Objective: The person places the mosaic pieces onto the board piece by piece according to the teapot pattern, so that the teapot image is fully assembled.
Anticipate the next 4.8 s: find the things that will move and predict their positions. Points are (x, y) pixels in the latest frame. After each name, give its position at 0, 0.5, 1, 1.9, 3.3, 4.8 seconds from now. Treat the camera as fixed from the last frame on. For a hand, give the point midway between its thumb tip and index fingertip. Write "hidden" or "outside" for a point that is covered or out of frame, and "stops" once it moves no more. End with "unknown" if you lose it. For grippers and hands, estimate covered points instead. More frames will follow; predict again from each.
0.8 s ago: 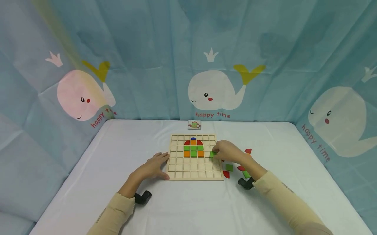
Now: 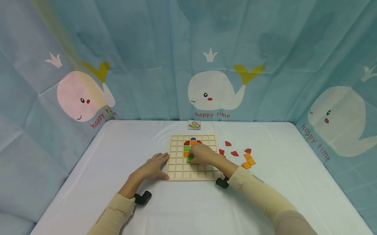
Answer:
right hand: (186, 162) (182, 162) (183, 164) (201, 157) (242, 168) (238, 165)

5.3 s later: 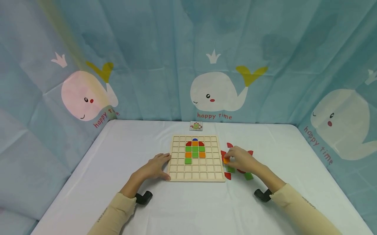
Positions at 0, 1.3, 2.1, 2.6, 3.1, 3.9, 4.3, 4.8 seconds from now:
orange square tile: (227, 161) (196, 161) stops
right hand: (222, 164) (191, 163) (209, 156) (232, 166) (244, 180) stops

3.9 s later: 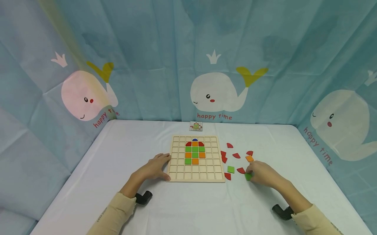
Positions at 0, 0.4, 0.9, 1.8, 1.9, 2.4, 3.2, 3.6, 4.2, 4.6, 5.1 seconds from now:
green square tile: (249, 176) (249, 176) (249, 176) (233, 166) (230, 166) (213, 161) (202, 161) stops
right hand: (245, 180) (245, 180) (246, 179) (231, 170) (227, 169) (210, 164) (198, 163) (198, 164) (218, 157) (239, 158) (251, 165)

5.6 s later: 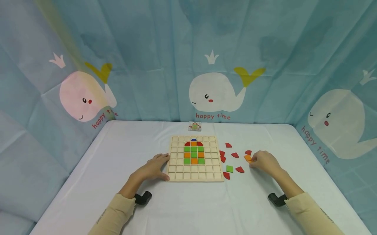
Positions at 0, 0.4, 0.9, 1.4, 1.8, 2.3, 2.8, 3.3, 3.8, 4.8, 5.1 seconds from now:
orange square tile: (252, 163) (252, 162) (247, 160) (234, 156) (221, 157) (203, 161) (192, 166) (187, 167) stops
right hand: (249, 165) (250, 165) (243, 162) (229, 159) (215, 160) (197, 165) (186, 169) (182, 170) (182, 171) (216, 169) (225, 172)

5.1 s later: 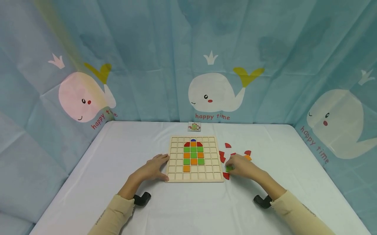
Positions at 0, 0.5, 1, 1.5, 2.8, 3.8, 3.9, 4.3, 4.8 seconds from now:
green square tile: (229, 168) (230, 169) (229, 168) (227, 166) (195, 167) stops
right hand: (224, 172) (228, 173) (227, 172) (225, 170) (191, 171) (190, 171) (191, 170) (209, 162) (230, 159)

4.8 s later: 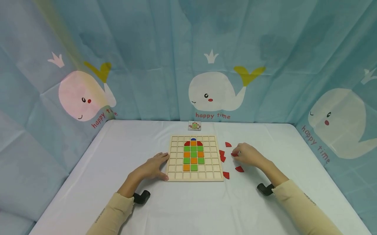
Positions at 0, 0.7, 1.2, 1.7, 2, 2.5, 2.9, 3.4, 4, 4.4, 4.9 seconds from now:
orange square tile: (248, 157) (248, 157) (249, 158) (249, 158) (249, 158) (247, 158) (233, 158) (212, 161) (201, 166) stops
right hand: (230, 158) (242, 160) (246, 162) (246, 161) (246, 161) (244, 161) (229, 161) (208, 164) (195, 170) (196, 170) (199, 166)

